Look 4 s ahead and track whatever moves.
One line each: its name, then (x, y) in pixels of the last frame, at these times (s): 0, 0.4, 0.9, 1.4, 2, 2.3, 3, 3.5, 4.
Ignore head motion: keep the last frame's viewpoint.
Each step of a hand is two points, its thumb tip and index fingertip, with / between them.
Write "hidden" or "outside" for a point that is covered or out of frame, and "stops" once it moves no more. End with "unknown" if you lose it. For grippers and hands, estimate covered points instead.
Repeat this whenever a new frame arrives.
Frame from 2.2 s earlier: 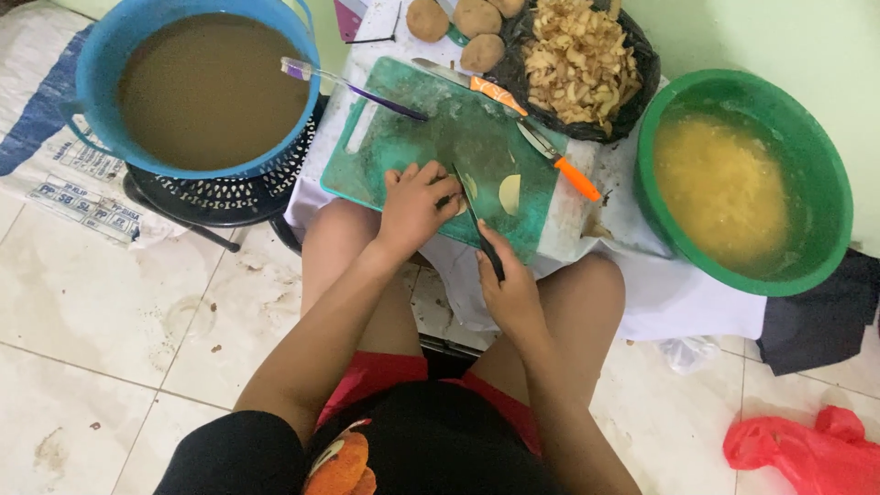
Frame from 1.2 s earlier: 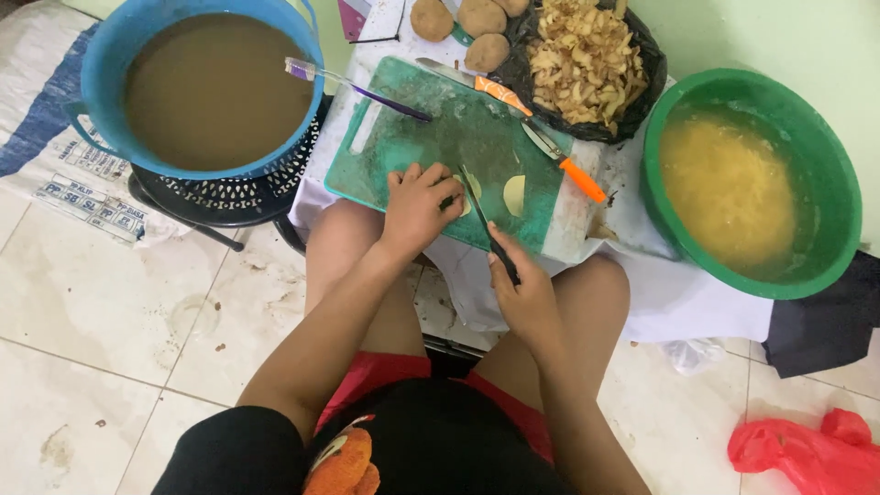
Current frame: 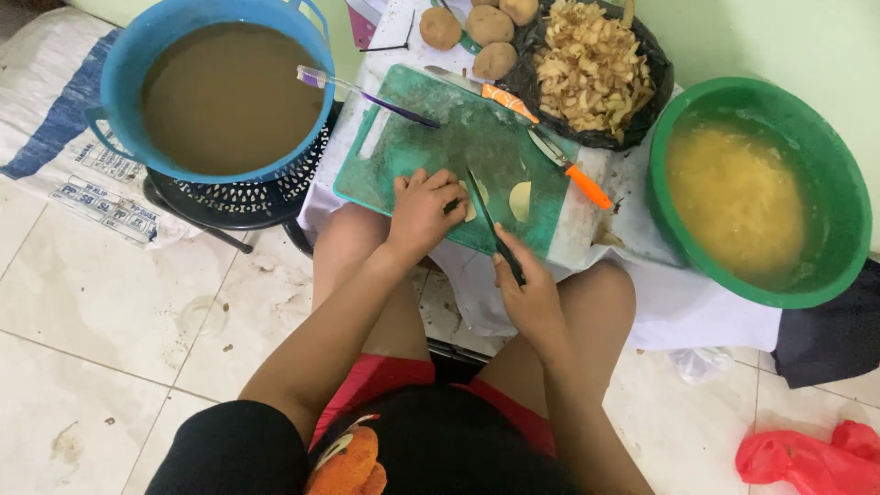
right hand: (501, 252)/(496, 221) (492, 251)/(487, 222) (490, 266)/(485, 232) (494, 260)/(487, 230) (499, 268)/(492, 235) (492, 260)/(484, 229) (496, 263)/(485, 230) (501, 259)/(497, 231) (489, 261)/(486, 229)

